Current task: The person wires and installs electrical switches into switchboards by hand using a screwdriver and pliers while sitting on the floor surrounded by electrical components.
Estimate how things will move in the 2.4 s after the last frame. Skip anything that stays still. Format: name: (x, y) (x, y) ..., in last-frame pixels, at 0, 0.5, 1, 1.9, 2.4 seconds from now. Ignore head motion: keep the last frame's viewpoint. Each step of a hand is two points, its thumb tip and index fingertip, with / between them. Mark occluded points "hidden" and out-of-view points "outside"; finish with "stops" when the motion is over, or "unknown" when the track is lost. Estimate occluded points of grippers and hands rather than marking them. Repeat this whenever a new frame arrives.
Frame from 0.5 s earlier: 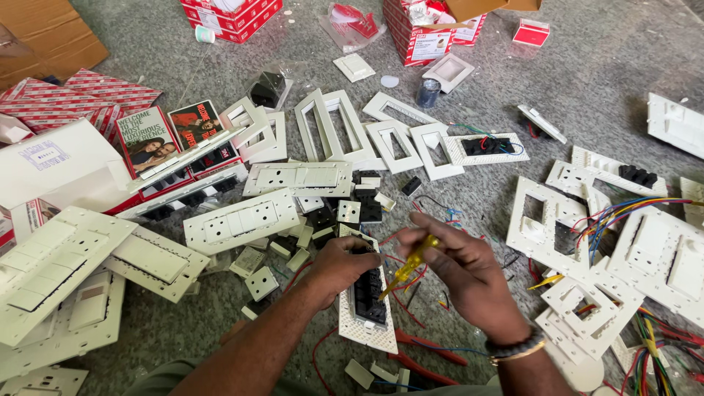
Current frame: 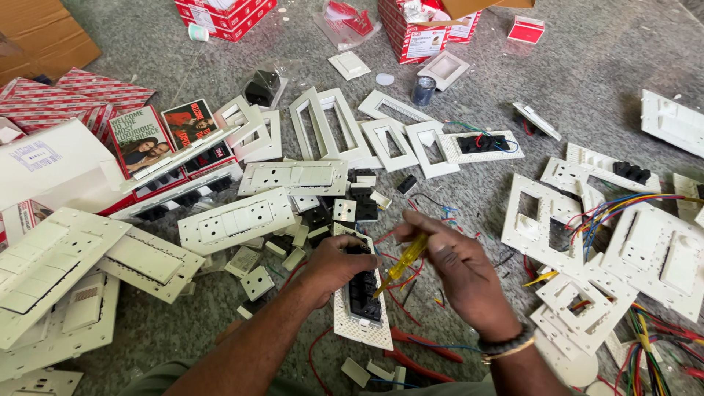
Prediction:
right hand: (426, 249)/(413, 224) (410, 252)/(404, 222) (413, 258)/(402, 233) (420, 244)/(422, 234) (416, 256)/(408, 233)

